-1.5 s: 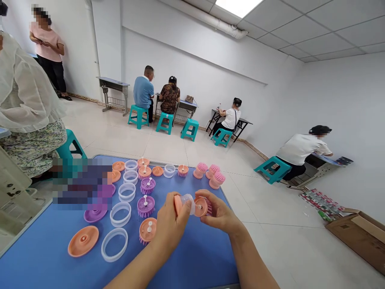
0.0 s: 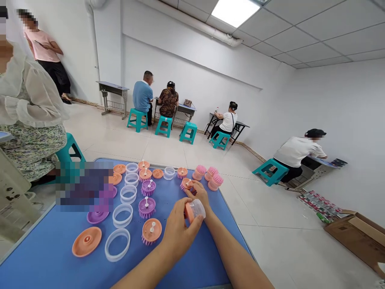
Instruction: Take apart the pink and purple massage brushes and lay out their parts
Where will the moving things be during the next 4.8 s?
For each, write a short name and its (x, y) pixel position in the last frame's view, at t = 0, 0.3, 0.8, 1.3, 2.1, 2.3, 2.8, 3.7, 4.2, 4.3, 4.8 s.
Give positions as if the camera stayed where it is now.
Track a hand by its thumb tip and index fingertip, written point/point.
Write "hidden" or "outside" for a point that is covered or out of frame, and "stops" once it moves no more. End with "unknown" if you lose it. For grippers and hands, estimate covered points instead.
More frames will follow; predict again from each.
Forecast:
clear plastic ring: (197, 210) (196, 208) (193, 205) (193, 205) (194, 202) (192, 201) (194, 202) (194, 203) (193, 201) stops
orange brush lid: (189, 213) (189, 211) (190, 209) (191, 210) (188, 209) (181, 204) (181, 204) (179, 203) (177, 203) (177, 203) (181, 205)
left hand: (197, 214)/(193, 202) (193, 217)/(190, 200) (193, 218)/(191, 198) (198, 217)/(188, 207) (196, 211)/(191, 200) (188, 199)/(187, 201) (192, 202)/(188, 201) (190, 199)/(185, 203) (189, 199)/(183, 200) (189, 199)/(183, 200) (189, 203)/(185, 202)
right hand: (186, 189)/(185, 188) (194, 186)/(194, 187) (193, 197)/(183, 202) (192, 197)/(185, 201) (193, 197)/(185, 200) (192, 206)/(186, 196) (196, 209)/(189, 196) (191, 215)/(187, 191) (186, 210)/(183, 190) (186, 211)/(183, 190) (187, 214)/(182, 193)

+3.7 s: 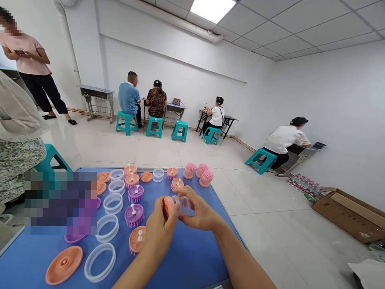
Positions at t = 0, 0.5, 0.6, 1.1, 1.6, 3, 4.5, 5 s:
clear plastic ring: (182, 206) (181, 203) (180, 204) (179, 205) (173, 200) (160, 188) stops
orange brush lid: (168, 206) (168, 207) (167, 207) (171, 209) (185, 218) (164, 199) (147, 192) (147, 192)
left hand: (176, 202)/(173, 207) (175, 202)/(171, 203) (175, 202)/(171, 203) (177, 206)/(173, 205) (191, 223)/(183, 209) (165, 201)/(156, 194) (190, 238)/(198, 224) (190, 233)/(198, 222)
right hand: (180, 218)/(172, 194) (175, 214)/(170, 193) (174, 214)/(170, 193) (176, 217)/(169, 197) (175, 204)/(173, 189) (165, 202)/(165, 206) (151, 205)/(146, 206) (208, 173)/(215, 166)

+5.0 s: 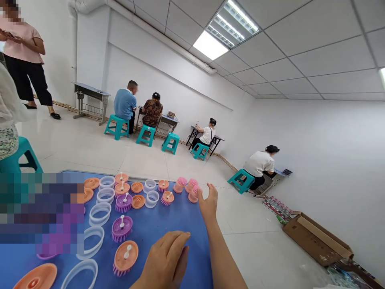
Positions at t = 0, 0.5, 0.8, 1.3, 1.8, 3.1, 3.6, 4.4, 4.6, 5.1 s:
orange brush head with pink bristles: (196, 191) (198, 191) (200, 190) (184, 206) (182, 213) (183, 220) (179, 222) (178, 210) (176, 214) (174, 211)
clear plastic ring: (194, 195) (195, 195) (194, 194) (178, 215) (174, 222) (176, 223) (173, 223) (191, 250) (190, 249) (186, 238)
orange brush lid: (192, 198) (192, 198) (191, 196) (173, 223) (168, 229) (165, 227) (163, 225) (180, 247) (179, 245) (175, 238)
left hand: (183, 247)/(192, 236) (180, 242)/(187, 231) (179, 237)/(184, 223) (176, 231)/(180, 215) (174, 226)/(169, 219) (174, 226)/(169, 213) (170, 220)/(165, 221) (187, 242)/(181, 248) (188, 243)/(180, 250) (184, 232)/(180, 237)
right hand: (199, 188)/(206, 182) (192, 193)/(203, 186) (196, 187)/(200, 182) (181, 209)/(175, 200) (177, 215)/(173, 218) (179, 226)/(170, 214) (172, 236)/(166, 213) (174, 210)/(175, 210) (173, 218)/(174, 206) (170, 215)/(173, 197)

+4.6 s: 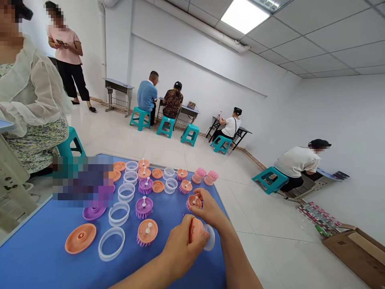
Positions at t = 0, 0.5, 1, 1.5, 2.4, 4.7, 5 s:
clear plastic ring: (208, 237) (203, 226) (185, 205) (182, 203) (187, 195) (175, 198) (170, 206)
orange brush lid: (196, 231) (192, 223) (177, 205) (175, 203) (171, 194) (162, 202) (159, 204)
left hand: (206, 231)/(197, 236) (202, 220)/(197, 224) (183, 197)/(185, 208) (179, 194)/(182, 202) (181, 194)/(169, 183) (205, 244)/(215, 230) (207, 249)/(219, 236)
right hand: (191, 206)/(192, 194) (188, 202)/(191, 186) (191, 200)/(182, 199) (190, 214)/(183, 199) (188, 203)/(186, 192) (170, 207)/(163, 215) (167, 206)/(159, 212)

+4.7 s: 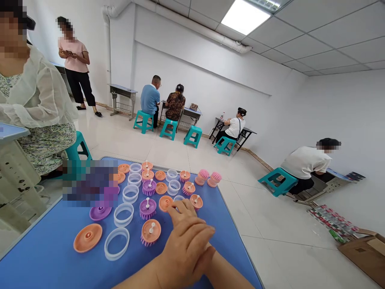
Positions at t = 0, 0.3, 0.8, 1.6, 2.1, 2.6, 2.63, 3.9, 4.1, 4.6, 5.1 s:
clear plastic ring: (179, 200) (174, 207) (178, 202) stops
orange brush head with pink bristles: (216, 177) (216, 177) (216, 177) (216, 175) (226, 181) (208, 201) (208, 201) (199, 215) (200, 214) (198, 215) (200, 222)
clear plastic ring: (213, 181) (213, 181) (213, 181) (213, 179) (217, 181) (201, 210) (200, 210) (195, 214) stops
orange brush lid: (211, 183) (211, 183) (211, 183) (211, 182) (212, 182) (193, 214) (193, 214) (186, 216) stops
left hand: (207, 245)/(217, 231) (210, 249)/(221, 236) (210, 246)/(219, 237) (202, 231)/(208, 226) (198, 225)/(203, 215) (198, 218)/(199, 202) (198, 219)/(200, 203) (192, 213)/(186, 212) (194, 214)/(188, 212) (193, 215)/(187, 214) (190, 209)/(185, 211)
right hand: (173, 208)/(166, 216) (171, 207)/(163, 213) (231, 183)/(231, 180) (212, 176)/(220, 168) (222, 179)/(229, 174) (208, 199)/(199, 200) (209, 200)/(199, 201) (203, 215)/(195, 200) (206, 215)/(195, 199) (201, 216)/(194, 202) (199, 223)/(196, 204)

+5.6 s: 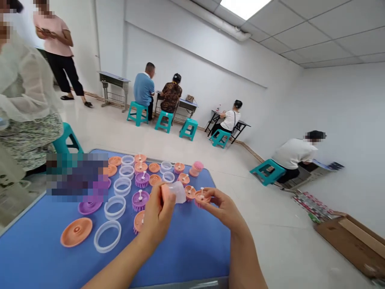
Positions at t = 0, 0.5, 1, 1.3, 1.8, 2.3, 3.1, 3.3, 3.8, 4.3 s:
orange brush head with pink bristles: (202, 197) (195, 211) (194, 212) (194, 212) (194, 212) (194, 212) (194, 212) (194, 212) hidden hidden
clear plastic ring: (177, 193) (178, 193) (181, 194) (198, 203) (199, 210) (201, 211) (196, 210) (196, 206) (175, 216) (177, 217)
orange brush lid: (166, 194) (167, 195) (170, 197) (190, 209) (187, 210) (189, 212) (187, 211) (168, 197) (159, 189) (163, 189)
left hand: (172, 190)/(172, 190) (175, 192)/(174, 193) (178, 195)/(175, 190) (195, 215)/(193, 194) (197, 217)/(192, 202) (196, 218)/(194, 202) (193, 216)/(190, 197) (176, 200)/(169, 183) (166, 190)/(160, 178) (170, 191)/(164, 179)
right hand: (200, 203)/(204, 200) (196, 217)/(199, 212) (199, 210)/(203, 204) (215, 203)/(195, 193) (204, 221)/(201, 201) (198, 224)/(195, 200) (194, 214)/(190, 196) (194, 213)/(197, 193) (179, 225)/(169, 205) (180, 225)/(171, 207)

